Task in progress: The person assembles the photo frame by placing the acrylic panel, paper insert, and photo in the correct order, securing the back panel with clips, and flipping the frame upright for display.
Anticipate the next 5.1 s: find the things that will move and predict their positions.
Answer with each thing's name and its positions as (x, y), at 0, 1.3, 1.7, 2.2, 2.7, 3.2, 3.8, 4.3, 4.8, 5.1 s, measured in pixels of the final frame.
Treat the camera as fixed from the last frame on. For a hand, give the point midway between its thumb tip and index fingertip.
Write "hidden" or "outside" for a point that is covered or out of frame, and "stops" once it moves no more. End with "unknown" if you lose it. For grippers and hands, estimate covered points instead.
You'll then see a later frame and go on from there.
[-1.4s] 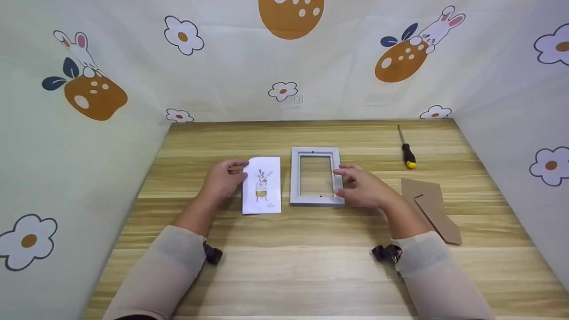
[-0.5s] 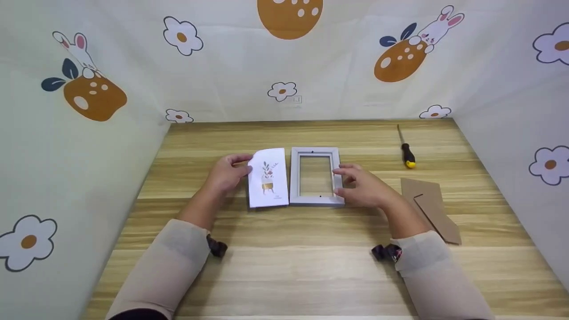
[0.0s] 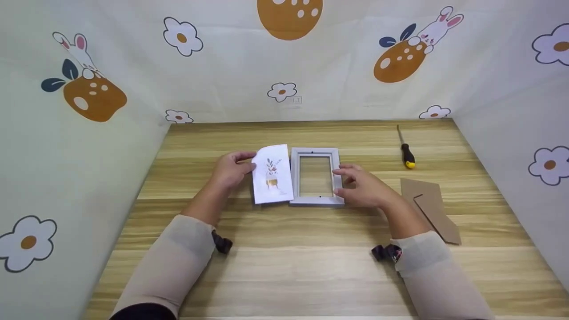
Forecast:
white photo card with plant drawing: (272, 174) (278, 173) (283, 170) (285, 168) (289, 166) (293, 166) (296, 166) (306, 171) (316, 175) (316, 175)
left hand: (253, 161) (261, 157) (264, 155) (269, 150) (277, 146) (284, 145) (286, 142) (284, 140) (287, 143) (292, 145)

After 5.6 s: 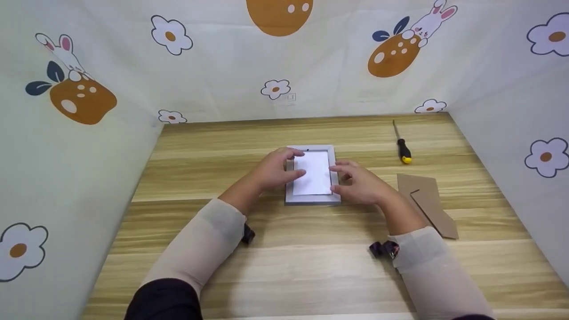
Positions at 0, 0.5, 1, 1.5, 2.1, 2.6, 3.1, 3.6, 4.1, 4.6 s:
left hand: (301, 166) (302, 176) (306, 182) (305, 184) (305, 184) (305, 184) (298, 181) unknown

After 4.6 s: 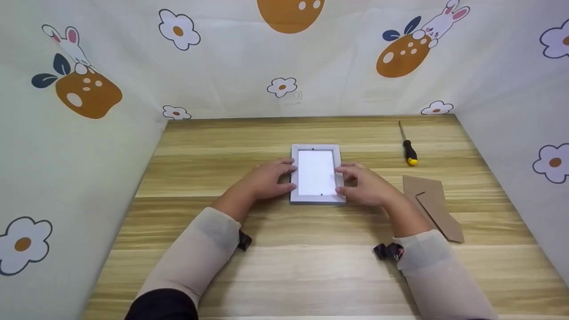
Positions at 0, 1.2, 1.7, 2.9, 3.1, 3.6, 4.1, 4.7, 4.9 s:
brown cardboard back panel with stand: (428, 204) (428, 204) (428, 204) (428, 204) (425, 204) (425, 203) (422, 202) (414, 197) (409, 194)
right hand: (333, 182) (367, 182) (394, 189) (423, 212) (425, 214) (427, 216) (427, 213) (419, 207) (414, 204)

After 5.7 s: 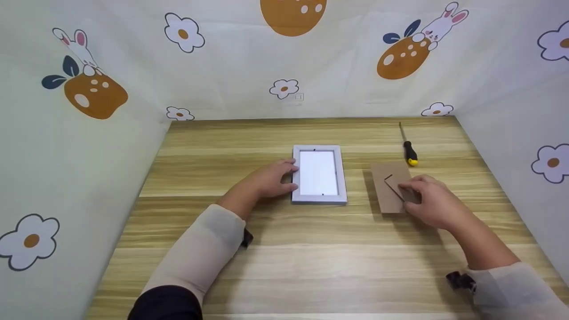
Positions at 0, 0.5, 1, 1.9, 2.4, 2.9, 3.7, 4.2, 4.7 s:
brown cardboard back panel with stand: (394, 187) (383, 181) (370, 176) (341, 171) (331, 170) (320, 170) stops
right hand: (399, 197) (387, 190) (375, 187) (346, 181) (334, 180) (322, 180) (318, 181) stops

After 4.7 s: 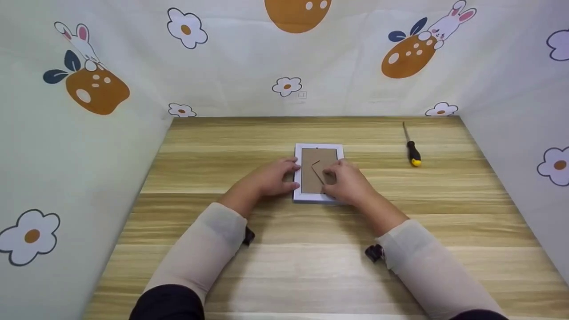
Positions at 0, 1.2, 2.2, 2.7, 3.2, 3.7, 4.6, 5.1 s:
right hand: (320, 183) (320, 183) (345, 169) (367, 164) (385, 155) (397, 145) (405, 144) (410, 146)

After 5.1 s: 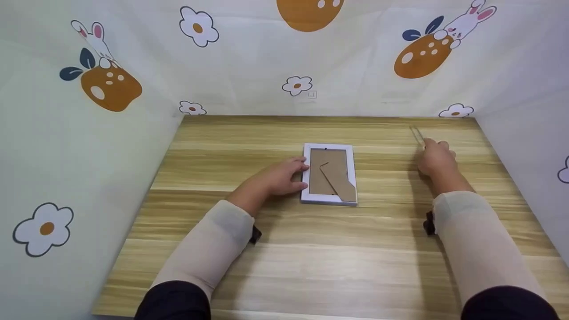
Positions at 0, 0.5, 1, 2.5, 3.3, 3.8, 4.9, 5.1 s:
black and yellow screwdriver: (426, 145) (424, 146) (412, 150) (382, 181) (382, 184) (381, 183) stops
right hand: (422, 149) (420, 145) (406, 149) (374, 183) (375, 188) (373, 185) stops

